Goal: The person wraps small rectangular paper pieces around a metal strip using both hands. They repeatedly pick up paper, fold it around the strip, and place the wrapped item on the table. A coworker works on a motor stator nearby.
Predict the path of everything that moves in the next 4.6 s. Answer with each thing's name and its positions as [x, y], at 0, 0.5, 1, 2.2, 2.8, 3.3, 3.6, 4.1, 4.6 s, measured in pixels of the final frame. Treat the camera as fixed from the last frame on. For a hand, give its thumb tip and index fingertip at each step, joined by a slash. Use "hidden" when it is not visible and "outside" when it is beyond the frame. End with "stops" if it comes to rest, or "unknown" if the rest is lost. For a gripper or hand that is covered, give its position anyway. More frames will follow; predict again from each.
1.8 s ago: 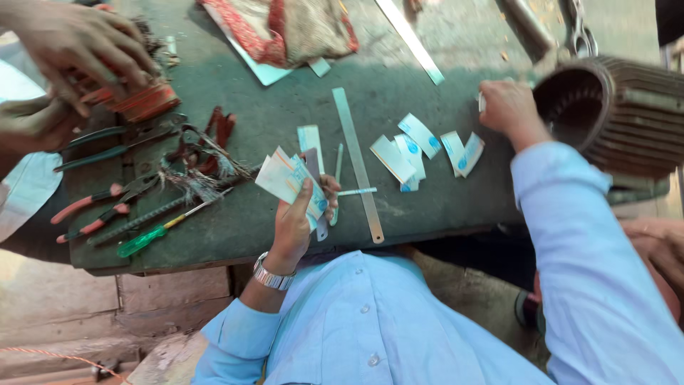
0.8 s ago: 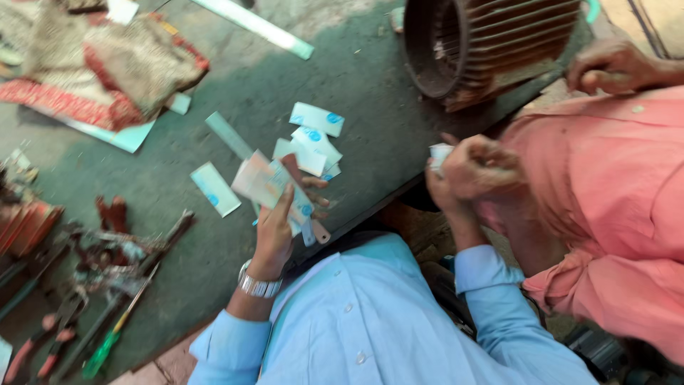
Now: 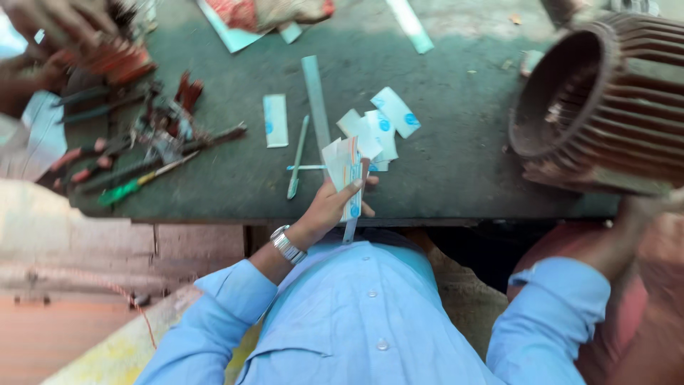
short steel ruler: [357, 200] [309, 189] [262, 179] [340, 178] [340, 187] [337, 202] [342, 191] [338, 160] [335, 159]
bunch of printed paper strips: [344, 169] [281, 159] [255, 136] [327, 137] stops
small pile of white and blue paper pieces: [379, 126] [379, 126] [371, 112] [398, 116] stops
white paper strip with blue logo: hidden hidden hidden [294, 117] [252, 142] [261, 162] [252, 146] [344, 185] [350, 184]
long steel ruler: [321, 130] [280, 123] [249, 89] [251, 102] stops
small white and blue paper piece: [276, 121] [276, 121] [260, 105] stops
narrow metal blade: [298, 157] [269, 147] [230, 123] stops
thin folded paper sliver: [307, 167] [243, 163] [224, 139] [241, 135] stops
left hand: [361, 179]/[368, 167] [279, 173]/[274, 163] [269, 149]/[273, 138] [305, 125]/[294, 122] [253, 147]/[247, 142] [254, 154]/[264, 144] [244, 139]/[257, 131] [341, 179]/[352, 164] [349, 175]/[357, 166]
right hand: [607, 171]/[651, 169] [487, 214]/[508, 202] [335, 147]/[343, 120] [359, 181]/[362, 167] [357, 189]/[363, 177] [358, 210]/[358, 196] [367, 195]/[365, 187] [366, 177]/[365, 160] [367, 177]/[366, 168]

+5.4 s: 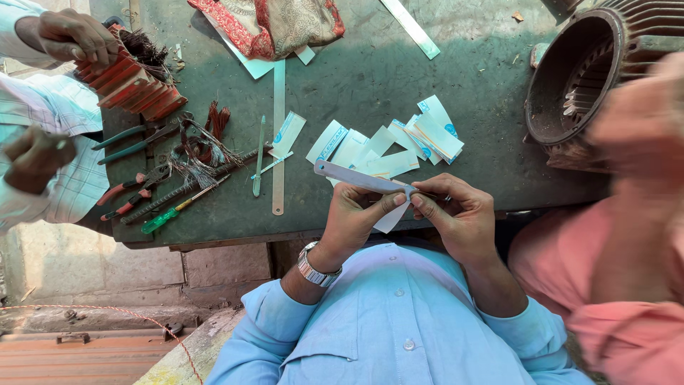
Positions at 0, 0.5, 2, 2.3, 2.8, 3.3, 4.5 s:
short steel ruler: [376, 184] [378, 180] [552, 128] [576, 98] [530, 111] [433, 156] [307, 181]
white paper strip with blue logo: [394, 212] [397, 205] [543, 164] [574, 136] [551, 144] [461, 181] [333, 213]
left hand: [399, 200]/[403, 189] [399, 192]/[403, 185] [563, 139]/[570, 143] [586, 113]/[600, 115] [549, 131]/[560, 125] [465, 170]/[471, 163] [339, 190]/[342, 181]
right hand: [415, 200]/[413, 186] [418, 194]/[416, 183] outside outside outside/[680, 128] [484, 174]/[482, 157] [358, 190]/[353, 168]

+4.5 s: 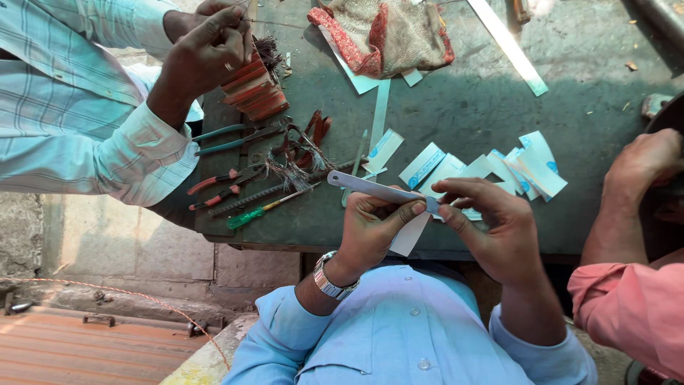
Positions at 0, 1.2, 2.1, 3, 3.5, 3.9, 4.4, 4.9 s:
short steel ruler: [391, 194] [397, 185] [379, 178] [574, 220] [552, 241] [545, 245] [536, 251] [535, 247]
white paper strip with blue logo: [413, 228] [411, 226] [392, 222] [456, 237] [475, 247] [487, 236] [488, 246] [486, 251]
left hand: [421, 207]/[424, 199] [417, 194]/[422, 194] [392, 184]/[394, 190] [456, 223]/[456, 212] [478, 235]/[483, 225] [480, 236]/[490, 225] [481, 240]/[488, 233] [476, 243]/[481, 235]
right hand: [442, 211]/[440, 188] [438, 210]/[417, 187] [412, 215]/[411, 175] [509, 247]/[516, 239] [488, 242]/[494, 231] [489, 243]/[497, 234] [495, 252]/[501, 242] [504, 252]/[505, 249]

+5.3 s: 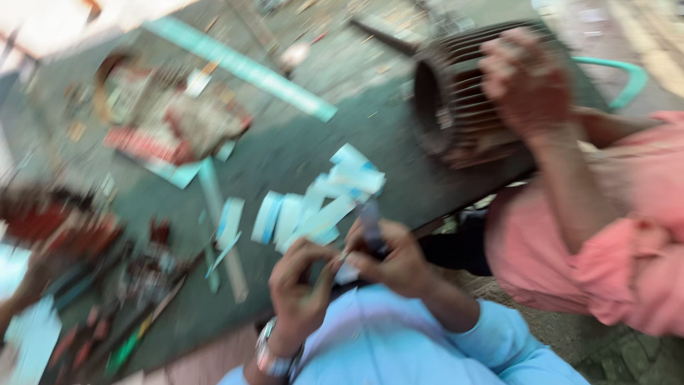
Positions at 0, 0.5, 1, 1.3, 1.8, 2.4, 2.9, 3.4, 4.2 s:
short steel ruler: [373, 230] [370, 223] [353, 224] [334, 230] [318, 242] [298, 256] [286, 246] [281, 244] [241, 270]
white paper strip with blue logo: [345, 272] [334, 260] [320, 261] [307, 274] [296, 291] [287, 307] [267, 298] [248, 296] [225, 320]
left hand: [339, 259]/[334, 255] [335, 275]/[325, 258] [315, 262]/[312, 256] [304, 279]/[301, 273] [287, 295]/[278, 292] [275, 303]/[273, 303] [262, 306]/[247, 301] [247, 301]/[238, 294] [206, 300]/[211, 300]
right hand: [349, 259]/[351, 252] [347, 254]/[347, 248] [330, 255]/[332, 248] [319, 270]/[320, 262] [302, 283]/[302, 274] [287, 292]/[293, 288] [275, 285]/[273, 279] [266, 283]/[265, 276] [223, 301]/[229, 297]

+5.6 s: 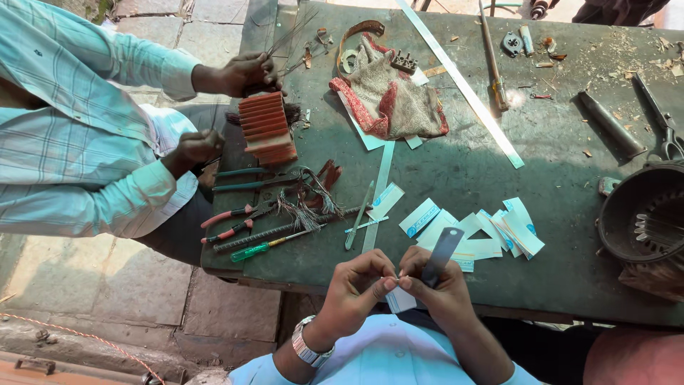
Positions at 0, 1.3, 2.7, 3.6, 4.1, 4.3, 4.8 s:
short steel ruler: [436, 264] [485, 270] [477, 265] [459, 290] [513, 254] [507, 256] [487, 291]
white paper strip with blue logo: [400, 296] [490, 291] [463, 307] [432, 311] [448, 257] [446, 254] [449, 278]
left hand: [396, 284]/[391, 285] [487, 287]/[487, 285] [457, 292]/[453, 286] [435, 321]/[441, 311] [470, 289]/[470, 280] [470, 284]/[472, 277] [466, 309]/[469, 303]
right hand: [403, 286]/[406, 285] [495, 295]/[480, 261] [483, 292]/[470, 253] [455, 306]/[446, 275] [487, 274]/[500, 247] [486, 276]/[496, 245] [482, 304]/[459, 268]

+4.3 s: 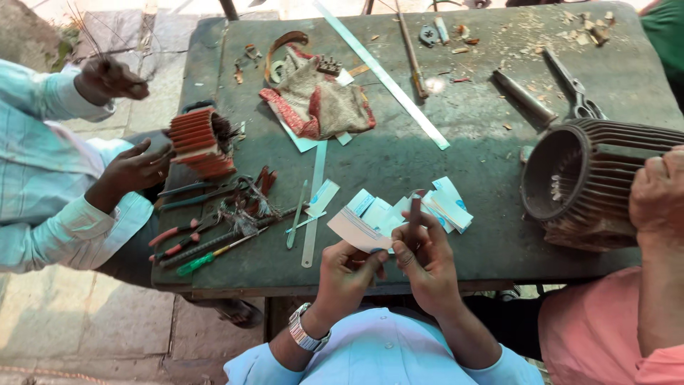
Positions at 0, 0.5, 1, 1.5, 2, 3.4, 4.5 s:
short steel ruler: [414, 225] [399, 259] [415, 242] [431, 225] [405, 230] [361, 246] [349, 243]
white paper strip with blue logo: [360, 231] [365, 253] [352, 261] [324, 245] [371, 256] [356, 265] [344, 264]
left hand: [384, 256]/[386, 249] [385, 280]/[388, 274] [367, 292]/[369, 280] [335, 276]/[337, 266] [377, 268]/[380, 262] [361, 254]/[366, 242] [346, 248]/[349, 240]
right hand: [396, 246]/[405, 216] [392, 271]/[375, 242] [388, 283]/[367, 259] [430, 244]/[422, 209] [387, 250]/[391, 211] [372, 253]/[369, 242] [362, 248]/[362, 244]

